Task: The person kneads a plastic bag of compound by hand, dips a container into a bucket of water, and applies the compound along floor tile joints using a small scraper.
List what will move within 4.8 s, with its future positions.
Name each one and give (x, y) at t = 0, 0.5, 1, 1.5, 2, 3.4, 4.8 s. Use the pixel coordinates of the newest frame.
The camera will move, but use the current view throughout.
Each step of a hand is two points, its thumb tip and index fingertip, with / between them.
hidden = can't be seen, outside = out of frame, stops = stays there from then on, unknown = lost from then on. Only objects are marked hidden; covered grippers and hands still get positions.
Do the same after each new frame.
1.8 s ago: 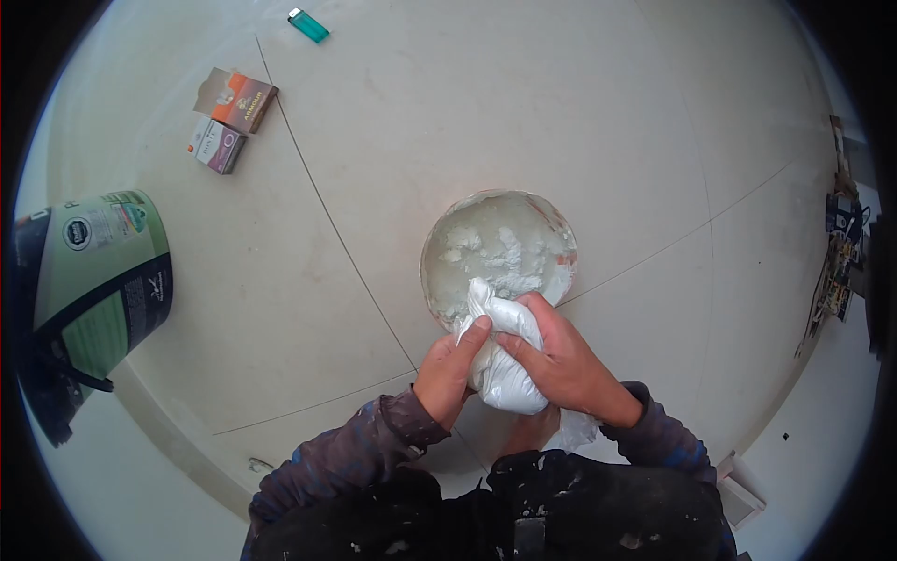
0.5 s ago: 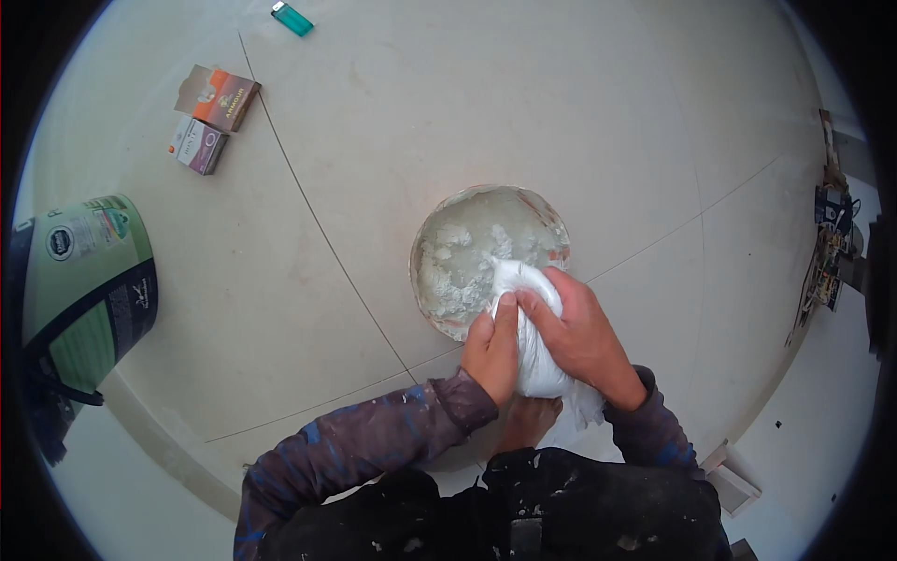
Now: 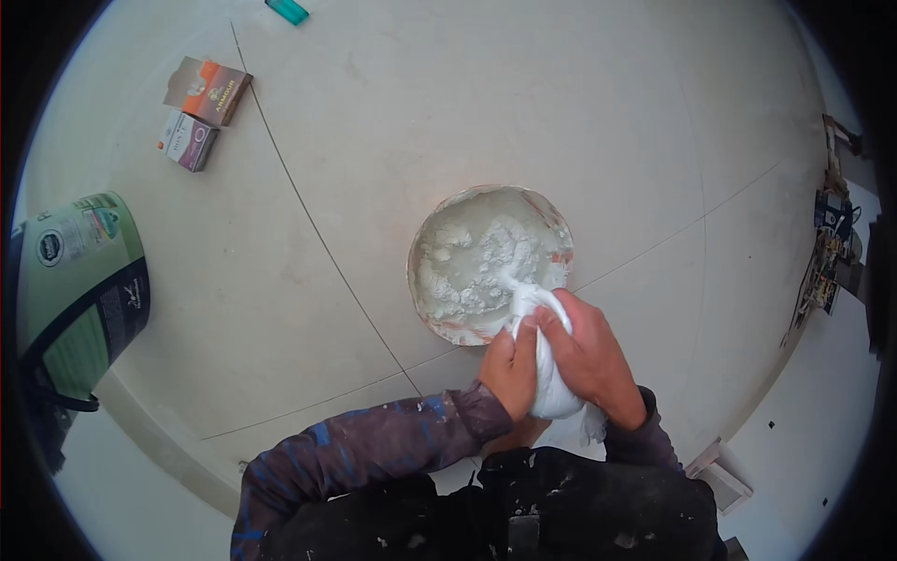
white plastic bag of powder: (547, 351) (522, 286) (500, 284) (523, 303) (523, 359) (558, 362) (534, 362)
left hand: (529, 318)/(543, 326) (502, 250)/(516, 261) (480, 251)/(496, 259) (509, 270)/(520, 277) (500, 314)/(523, 310) (512, 326)/(527, 328) (497, 335)/(492, 317)
right hand: (547, 309)/(548, 313) (520, 248)/(533, 255) (485, 229)/(508, 243) (517, 254)/(531, 260) (527, 339)/(525, 320) (574, 317)/(560, 329) (550, 358)/(528, 343)

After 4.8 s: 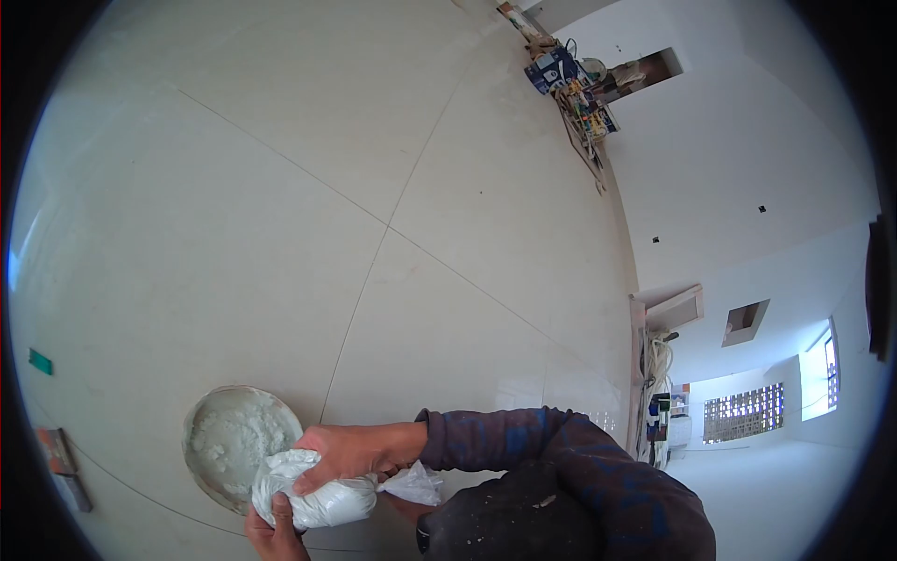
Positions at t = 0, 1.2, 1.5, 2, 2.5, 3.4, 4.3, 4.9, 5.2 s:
white plastic bag of powder: (317, 491) (314, 496) (311, 495) (328, 502) (285, 499) (280, 476) (249, 455) (276, 503) (312, 483)
left hand: (278, 495)/(277, 480) (280, 494)/(303, 488) (302, 499)/(319, 482) (298, 492)/(330, 474) (258, 495)/(284, 473) (251, 463)/(273, 444) (216, 445)/(239, 428) (238, 496)/(254, 477) (289, 489)/(307, 467)
right hand: (300, 493)/(294, 487) (297, 487)/(295, 485) (293, 490)/(307, 485) (295, 491)/(313, 481) (260, 491)/(270, 475) (237, 460)/(273, 452) (210, 435)/(241, 437) (248, 500)/(273, 483) (278, 474)/(289, 482)

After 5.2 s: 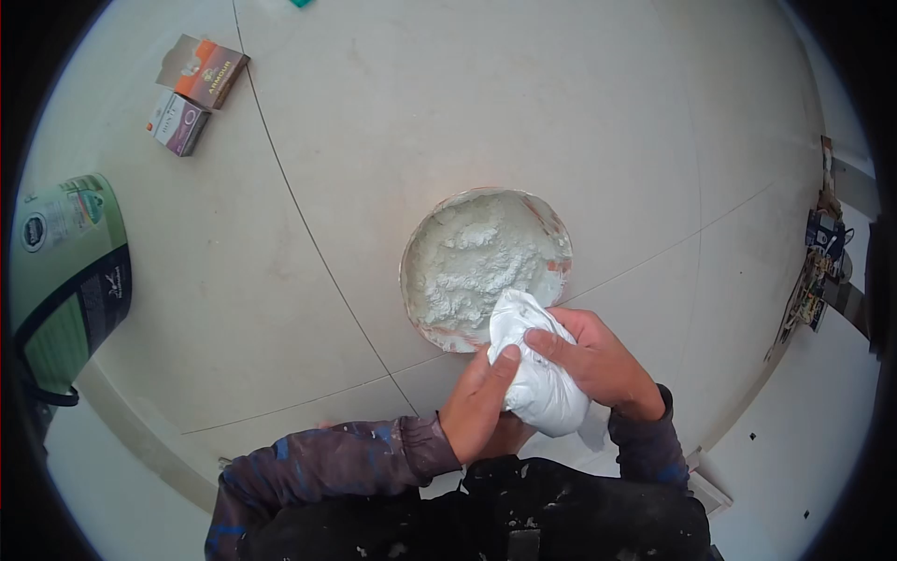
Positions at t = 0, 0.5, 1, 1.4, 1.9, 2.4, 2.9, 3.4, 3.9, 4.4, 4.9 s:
white plastic bag of powder: (537, 365) (537, 381) (522, 370) (518, 370) (515, 359) (520, 358) (550, 359) (509, 347) (524, 297) (515, 279) (460, 331)
left hand: (510, 350)/(526, 341) (522, 370)/(539, 384) (504, 365)/(512, 365) (484, 342)/(503, 352) (487, 356)/(492, 332) (511, 351)/(506, 323) (534, 329)/(555, 331) (491, 311)/(517, 316) (506, 264)/(532, 271) (491, 248)/(510, 260) (435, 304)/(460, 300)
right hand: (530, 332)/(511, 342) (529, 343)/(509, 357) (530, 409)/(508, 372) (517, 402)/(502, 358) (515, 354)/(495, 352) (529, 347)/(509, 352) (554, 329)/(537, 353) (508, 313)/(510, 345) (529, 266)/(529, 302) (515, 235)/(522, 282) (446, 289)/(473, 315)

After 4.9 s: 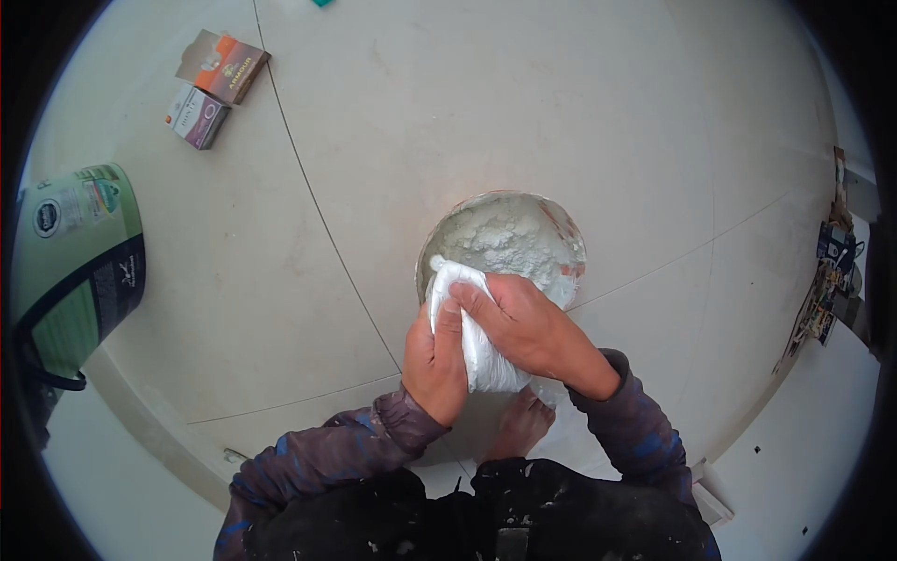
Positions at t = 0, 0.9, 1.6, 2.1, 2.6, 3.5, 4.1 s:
white plastic bag of powder: (474, 331) (538, 381) (536, 373) (570, 373) (535, 377) (567, 349) (561, 311)
left hand: (450, 303)/(474, 300) (519, 348)/(538, 350) (503, 335)/(520, 332) (538, 352)/(552, 376) (509, 352)/(528, 372) (537, 326)/(537, 318) (545, 304)/(546, 303)
right hand: (461, 290)/(487, 316) (528, 333)/(529, 352) (531, 367)/(520, 356) (556, 346)/(546, 359) (536, 341)/(530, 358) (576, 353)/(565, 334) (561, 288)/(583, 298)

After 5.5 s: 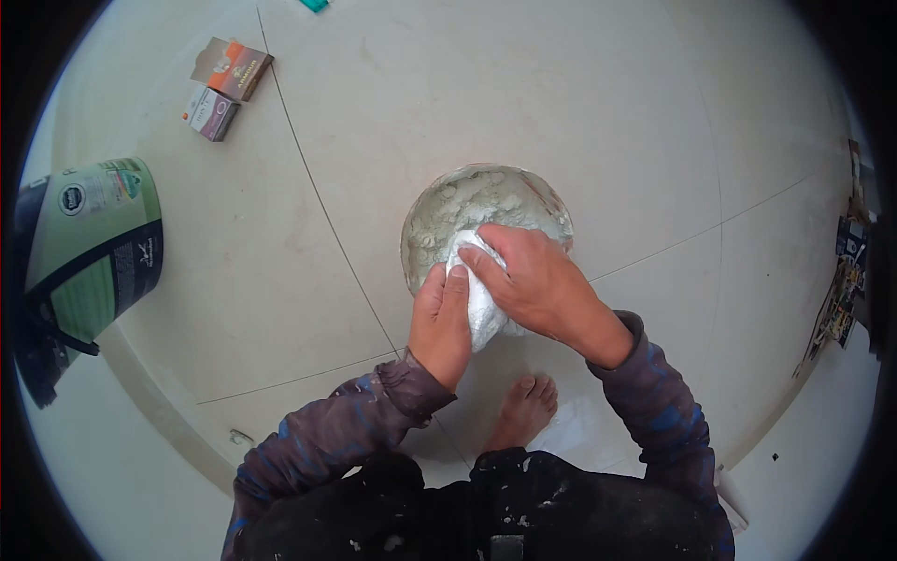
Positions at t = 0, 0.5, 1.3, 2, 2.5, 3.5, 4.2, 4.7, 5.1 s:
white plastic bag of powder: (478, 292) (534, 327) (501, 345) (513, 431) (600, 467) (641, 186) hidden hidden hidden
round mixing bowl of white compound: (486, 244) (486, 244) (486, 244) (486, 244) (486, 244) (489, 238) (410, 372) (543, 516) outside
putty knife with yellowish handle: hidden hidden hidden hidden hidden hidden (430, 536) (430, 536) (438, 486)
left hand: (459, 269)/(480, 270) (509, 301)/(520, 308) (483, 354)/(480, 351) (473, 422)/(481, 419) (467, 402)/(453, 371) (425, 293)/(425, 272) (385, 453)/(387, 390) (575, 549)/(544, 532) (581, 556)/(555, 543)
right hand: (474, 252)/(497, 262) (527, 286)/(544, 301) (528, 368)/(529, 349) (521, 453)/(533, 458) (623, 456)/(636, 459) (637, 261)/(668, 225) (465, 259)/(419, 261) (436, 441)/(423, 437) (449, 472)/(436, 476)

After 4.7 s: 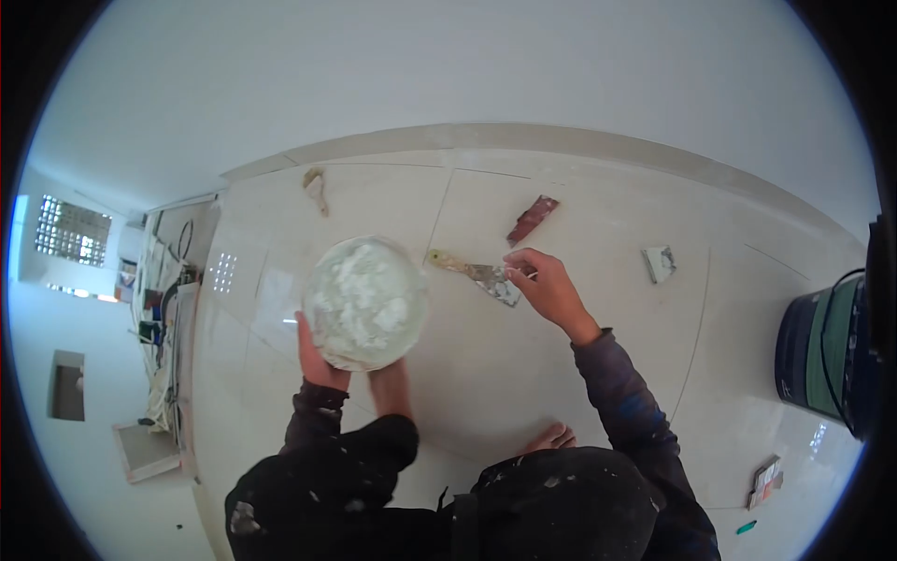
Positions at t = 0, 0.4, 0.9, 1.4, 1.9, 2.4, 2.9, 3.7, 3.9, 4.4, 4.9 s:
round mixing bowl of white compound: (364, 303) (272, 238) (355, 232) (368, 220) (362, 244) (367, 246) stops
putty knife with yellowish handle: (474, 273) (416, 226) (502, 274) stops
dark red flat scraper: (531, 219) (531, 219) (471, 170) (442, 229) (467, 190) (467, 190) (467, 190) (467, 190) (467, 190) (467, 190) hidden
small white-crusted scraper: (659, 264) (659, 264) (659, 264) (659, 264) (640, 245) (596, 206) (485, 183) (516, 162) (511, 186) (476, 167) (585, 169)
left hand: (300, 312)/(333, 291) (267, 307)/(291, 288) (311, 224)/(339, 220) (329, 205)/(358, 206) (324, 222)/(353, 223) unknown
right hand: (510, 272)/(510, 262) (411, 236)/(412, 223) (506, 219)/(494, 209) (503, 286)/(502, 269) (645, 236)/(655, 227) (602, 215)/(609, 211) (490, 197)/(488, 185) (523, 180)/(519, 160) (520, 201)/(519, 183) (482, 183)/(481, 166) (587, 183)/(592, 171)

